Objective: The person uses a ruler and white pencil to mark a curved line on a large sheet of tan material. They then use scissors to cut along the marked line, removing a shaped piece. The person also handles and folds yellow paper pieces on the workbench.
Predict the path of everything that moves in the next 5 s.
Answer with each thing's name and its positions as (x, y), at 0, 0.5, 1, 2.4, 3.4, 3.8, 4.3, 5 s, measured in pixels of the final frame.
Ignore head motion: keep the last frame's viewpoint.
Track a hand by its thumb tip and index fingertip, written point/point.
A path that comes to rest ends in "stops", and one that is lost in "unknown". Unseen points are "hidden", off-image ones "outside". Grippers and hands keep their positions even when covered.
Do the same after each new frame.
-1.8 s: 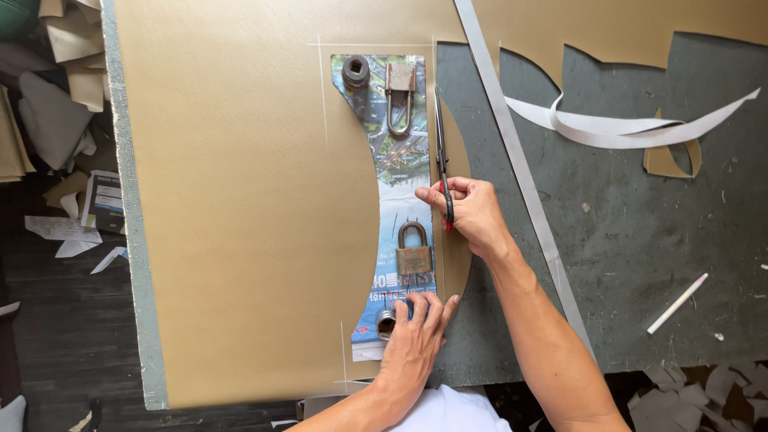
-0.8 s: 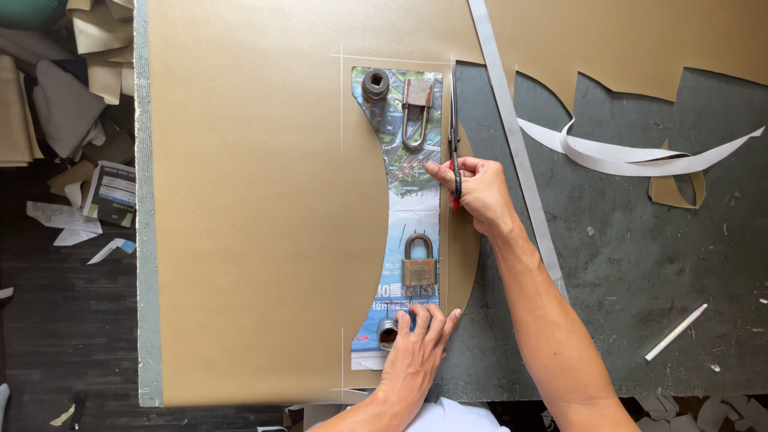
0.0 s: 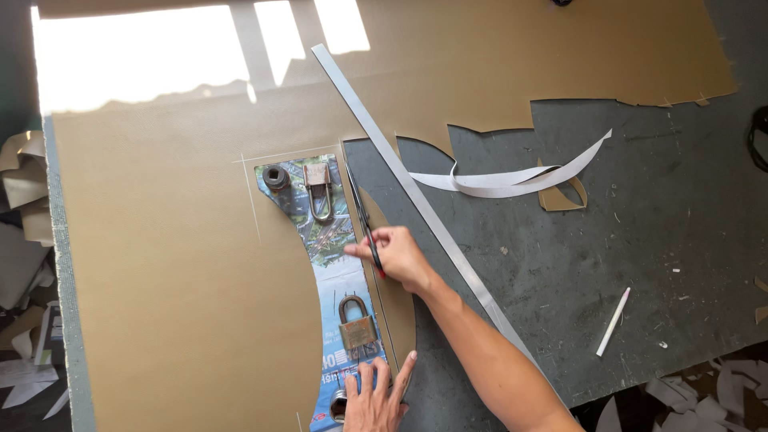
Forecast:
scissors with red and black handles: (365, 223) (428, 399) outside outside outside outside outside outside
silver metal socket: (340, 406) (340, 406) (340, 406) (340, 406) (340, 406) (340, 406) (323, 411) outside
large tan leather sheet: (192, 246) (192, 246) (192, 246) (151, 380) (159, 335) (161, 275) stops
left hand: (402, 410)/(410, 352) outside/(310, 417) outside outside outside outside (343, 413)/(336, 363) outside/(285, 403)
right hand: (348, 251)/(361, 253) outside outside outside outside outside outside outside

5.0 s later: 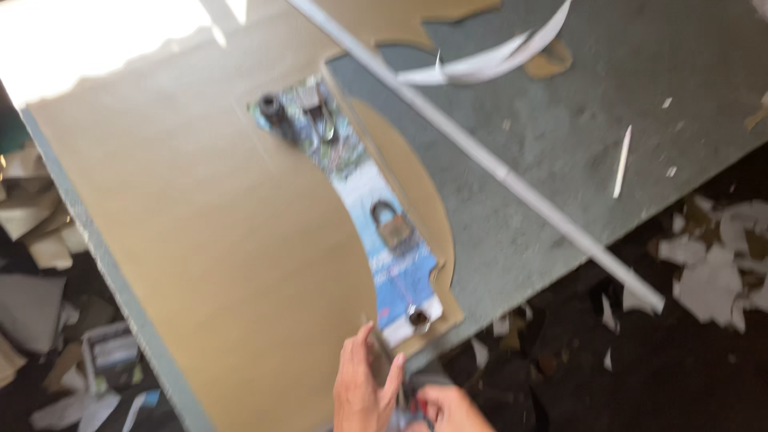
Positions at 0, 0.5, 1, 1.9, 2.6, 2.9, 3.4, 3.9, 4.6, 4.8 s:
scissors with red and black handles: (406, 391) (399, 402) outside outside (370, 428) (373, 422) (376, 406) (378, 390) (385, 350) (386, 343)
large tan leather sheet: (204, 234) (219, 243) (223, 250) (227, 257) (223, 257) (213, 267) (219, 272) (222, 272) stops
left hand: (403, 349)/(372, 312) (374, 374)/(364, 341) (357, 377)/(362, 355) (354, 382)/(361, 357) (353, 385)/(360, 359) (352, 387)/(358, 361) (352, 388)/(358, 361) (351, 388)/(356, 360) (360, 381)/(360, 349) (363, 377)/(362, 346)
right hand: (412, 421)/(413, 412) outside outside outside outside outside outside outside/(373, 431) (372, 398)/(383, 390) (375, 388)/(386, 382)

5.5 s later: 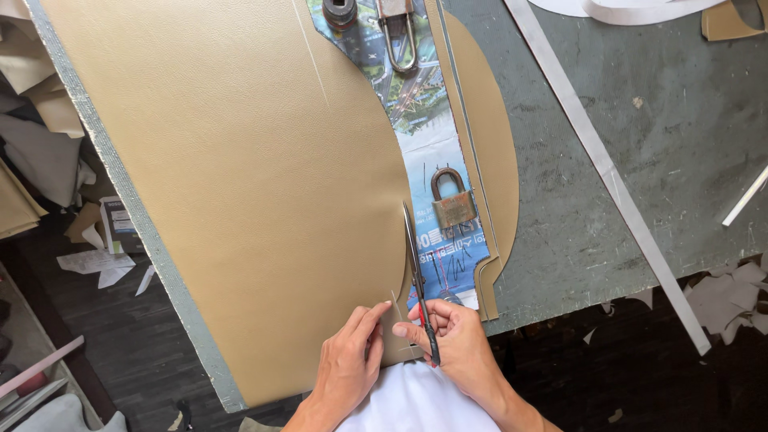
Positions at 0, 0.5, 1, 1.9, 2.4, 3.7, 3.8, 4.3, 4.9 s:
scissors with red and black handles: (419, 282) (420, 261) (420, 245) (416, 203) (413, 181) (395, 116) (388, 111) (385, 101) (376, 92)
large tan leather sheet: (252, 174) (251, 177) (254, 182) (254, 177) (259, 183) (269, 192) (265, 189) (267, 195) (267, 196)
left hand: (379, 335)/(385, 303) (380, 334)/(385, 302) (380, 335)/(384, 302) (378, 335)/(384, 302) (378, 335)/(384, 301) (387, 326)/(385, 301) (390, 326)/(385, 302) (407, 332)/(387, 305) (406, 326)/(385, 308)
right hand: (398, 329)/(407, 322) (403, 311)/(412, 306) (405, 293)/(414, 287) (404, 251)/(414, 244) (405, 226)/(415, 220) (405, 171)/(418, 157) (404, 166)/(417, 154) (398, 153)/(412, 138) (395, 143)/(416, 131)

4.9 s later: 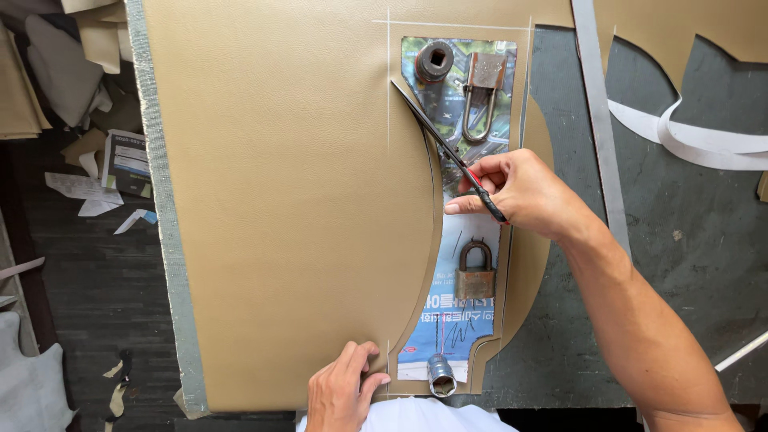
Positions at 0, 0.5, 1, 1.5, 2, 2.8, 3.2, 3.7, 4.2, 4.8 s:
scissors with red and black handles: (448, 151) (452, 159) (419, 180) (396, 159) (390, 157) (391, 132) (389, 123) (556, 149) (629, 44) (613, 23)
large tan leather sheet: (292, 198) (297, 194) (275, 164) (281, 162) (279, 160) (289, 160) (285, 156) (306, 166) (291, 177) (291, 177)
left hand: (388, 375)/(373, 351) (368, 365)/(365, 348) (309, 349)/(290, 329) (307, 347)/(290, 325) (308, 348)/(291, 325) (306, 358)/(295, 332) (311, 354)/(300, 328) (387, 337)/(391, 325) (521, 57)/(505, 3) (518, 71)/(498, 45)
right hand: (448, 209)/(471, 202) (452, 222)/(459, 211) (401, 231)/(409, 230) (365, 203)/(374, 207) (355, 201)/(370, 203) (356, 174)/(371, 181) (357, 161)/(373, 171) (541, 196)/(544, 195) (663, 90)/(648, 77) (660, 62)/(639, 44)

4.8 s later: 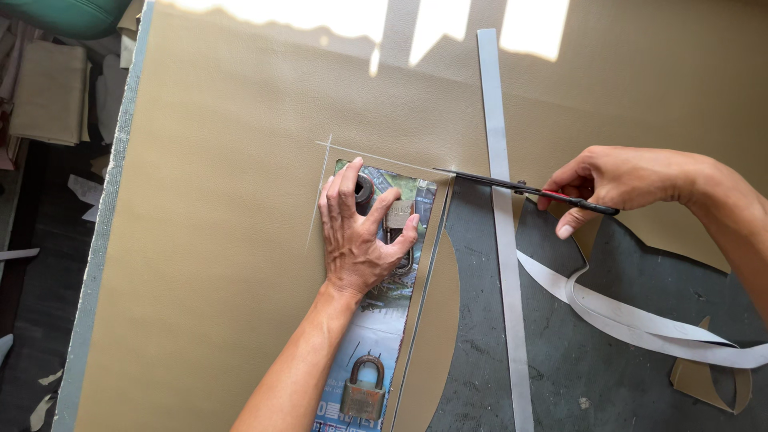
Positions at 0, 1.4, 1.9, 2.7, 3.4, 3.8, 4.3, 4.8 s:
scissors with red and black handles: (522, 188) (463, 174) (432, 170) (395, 166) (665, 378) outside stops
brass padlock with short shackle: (364, 394) (364, 394) (364, 394) (364, 394) (364, 394) (364, 394) (364, 394) (419, 431)
left hand: (416, 221)/(397, 196) (414, 218)/(386, 195) (411, 220)/(383, 198) (408, 223)/(379, 202) (400, 239)/(378, 196) outside outside outside
right hand: (548, 240)/(544, 213) (491, 227)/(494, 198) (457, 222)/(470, 199) (419, 219)/(429, 192) outside/(684, 385) outside outside outside

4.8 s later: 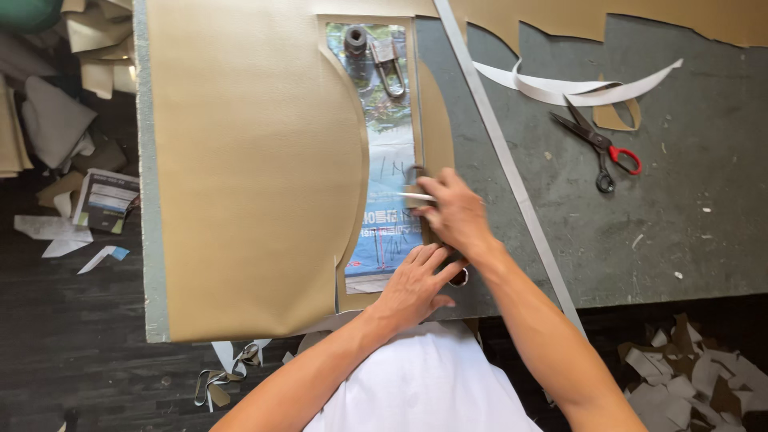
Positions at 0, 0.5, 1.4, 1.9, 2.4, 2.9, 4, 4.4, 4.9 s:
white pencil: (419, 197) (576, 212) (367, 312) (368, 308) (358, 307) (356, 307) (358, 272) (376, 267) (511, 280)
silver metal socket: (457, 275) (434, 274) stops
brass padlock with short shackle: (418, 188) (567, 206) stops
blue printed paper template: (390, 154) (368, 151) (301, 95) stops
left hand: (446, 302)/(460, 260) (347, 258)/(352, 238) (341, 299)/(357, 228) (340, 300)/(353, 223) (342, 297)/(353, 220) (342, 296)/(354, 217) (344, 295)/(345, 212) (348, 298)/(347, 212) (346, 292)/(351, 207)
right hand: (424, 211)/(424, 184) (555, 217)/(578, 198) (362, 302)/(370, 284) (361, 298)/(368, 280) (357, 296)/(365, 279) (358, 294)/(365, 277) (359, 260)/(364, 241) (378, 257)/(384, 240) (480, 261)/(500, 245)

